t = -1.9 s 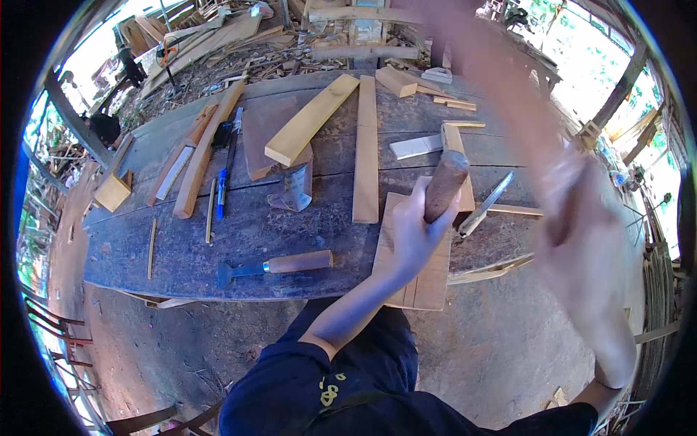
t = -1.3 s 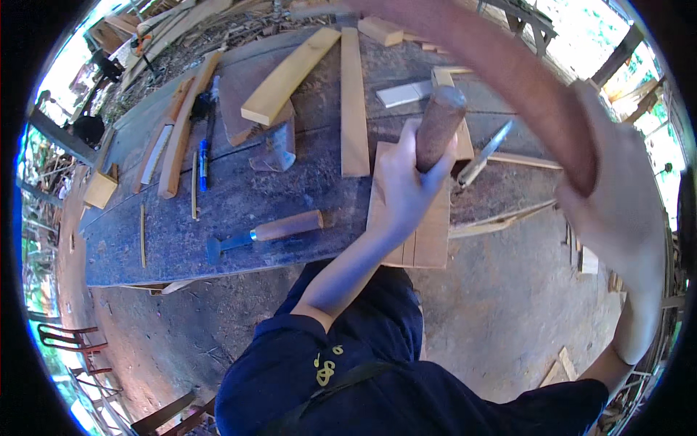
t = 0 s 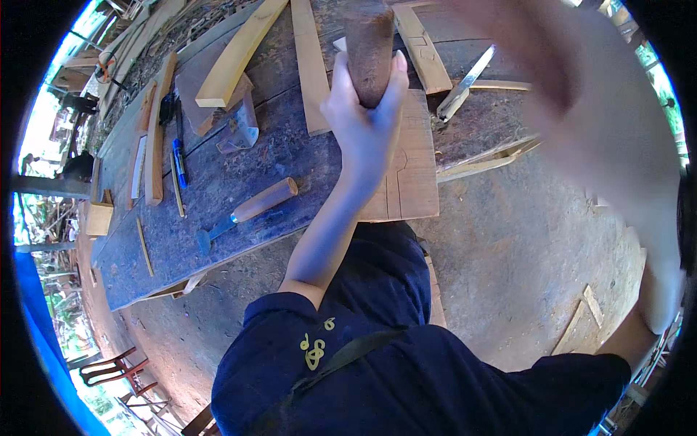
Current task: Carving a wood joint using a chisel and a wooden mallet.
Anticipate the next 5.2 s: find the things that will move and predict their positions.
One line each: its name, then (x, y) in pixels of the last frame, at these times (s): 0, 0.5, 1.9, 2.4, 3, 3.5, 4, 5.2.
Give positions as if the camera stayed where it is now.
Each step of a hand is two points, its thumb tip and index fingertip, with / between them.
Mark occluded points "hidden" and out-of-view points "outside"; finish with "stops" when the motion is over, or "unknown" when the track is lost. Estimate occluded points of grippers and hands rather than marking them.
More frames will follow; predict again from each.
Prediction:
narrow chisel with thick dark wooden handle: (370, 85) (288, 89) (336, 94) (342, 89) (347, 85) (353, 76) hidden hidden
long reddish wooden mallet stick: (517, 38) (483, 87) (486, 128) (486, 127) (497, 127) (502, 121) (507, 125) (509, 129)
left hand: (403, 59)/(377, 62) (307, 50)/(307, 70) (366, 42)/(363, 51) (383, 36)/(375, 45) (369, 30)/(363, 42) (374, 31)/(359, 29) (378, 29)/(366, 34) (373, 31)/(364, 33)
right hand: (588, 135)/(590, 73) (487, 151)/(499, 91) (479, 173)/(489, 137) (482, 178)/(491, 138) (491, 173)/(503, 122) (497, 177)/(517, 112) (499, 184)/(518, 118) (498, 184)/(514, 122)

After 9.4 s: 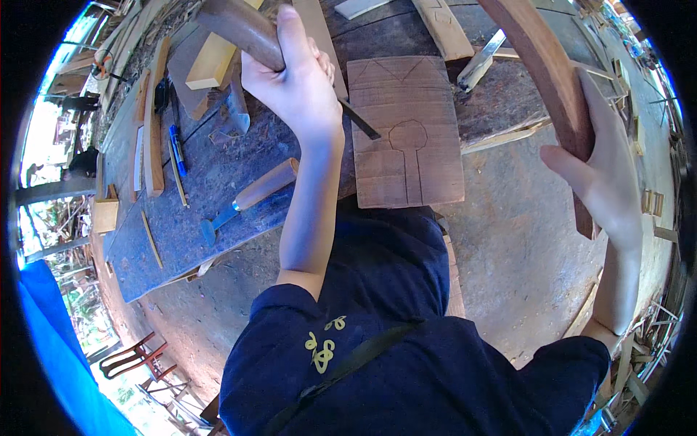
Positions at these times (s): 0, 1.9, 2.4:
narrow chisel with thick dark wooden handle: (278, 59) (352, 51) (355, 49)
left hand: (292, 12)/(294, 43) outside (360, 10)/(343, 4)

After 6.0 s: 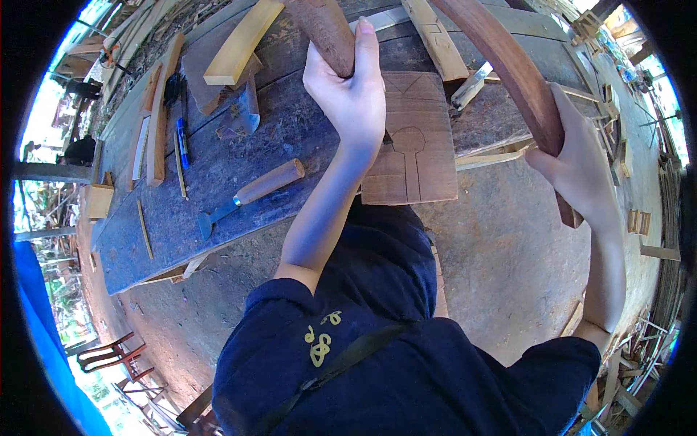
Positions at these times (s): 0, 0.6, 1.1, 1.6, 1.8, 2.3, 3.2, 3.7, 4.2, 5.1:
narrow chisel with thick dark wooden handle: (339, 59) (364, 54) (378, 50) (392, 47) (387, 47) (387, 46) (390, 46) (409, 44) (385, 47) (331, 58)
long reddish wooden mallet stick: (523, 82) (522, 86) (532, 82) (545, 86) (544, 88) (545, 88) (570, 84) (594, 54) hidden (579, 46)
left hand: (362, 31)/(361, 39) (393, 24)/(387, 37) (404, 22)/(387, 15) (422, 22)/(407, 11) (416, 20)/(403, 14) (415, 18)/(404, 16) (418, 19)/(405, 12) (437, 24)/(420, 17) (414, 27)/(401, 48) (354, 31)/(353, 48)
right hand: (538, 149)/(547, 87) (538, 152)/(546, 89) (544, 141)/(555, 74) (552, 150)/(566, 79) (551, 152)/(564, 80) (551, 152)/(563, 81) (568, 146)/(588, 72) (616, 97)/(635, 66) (629, 160)/(656, 111) unknown

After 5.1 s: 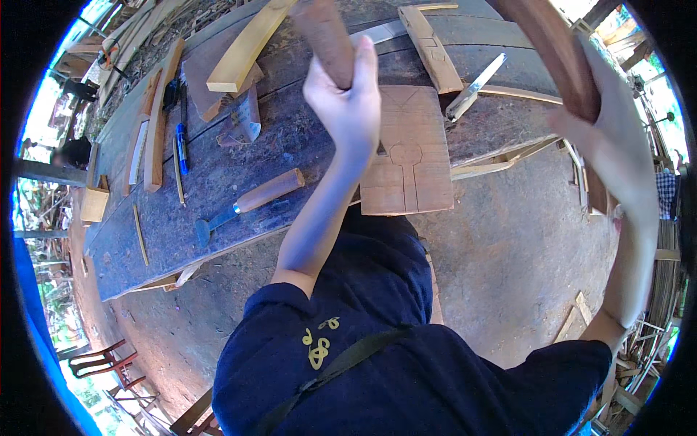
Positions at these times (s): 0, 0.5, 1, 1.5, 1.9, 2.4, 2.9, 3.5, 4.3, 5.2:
narrow chisel with thick dark wooden handle: (339, 69) (324, 75) (336, 71) (362, 72) (367, 64) (368, 64) (368, 66) (365, 66) (368, 69) (368, 72)
long reddish wooden mallet stick: (573, 60) (541, 83) (543, 95) (547, 100) (550, 105) (552, 106) (552, 106) (556, 107) (554, 106) (483, 145)
left hand: (362, 43)/(360, 60) (349, 42)/(345, 72) (360, 34)/(361, 52) (381, 35)/(378, 60) (397, 29)/(389, 48) (397, 29)/(389, 48) (397, 33)/(389, 47) (392, 33)/(387, 47) (391, 33)/(383, 42) (390, 40)/(383, 62)

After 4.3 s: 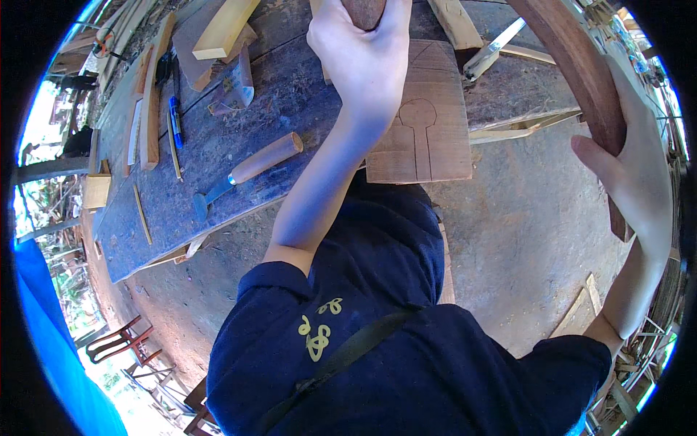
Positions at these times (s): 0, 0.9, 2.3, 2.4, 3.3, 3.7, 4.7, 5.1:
narrow chisel with thick dark wooden handle: (366, 16) (367, 20) hidden hidden outside outside outside outside
long reddish wooden mallet stick: (588, 76) (506, 109) (461, 119) (462, 119) hidden hidden outside outside
wooden board with keyhole outline: (417, 112) (417, 112) (406, 90) (407, 91) (412, 90) stops
left hand: outside outside/(385, 7) outside outside outside stops
right hand: (592, 138)/(606, 68) (507, 196)/(529, 147) (417, 171)/(435, 137) (417, 171)/(435, 136) unknown

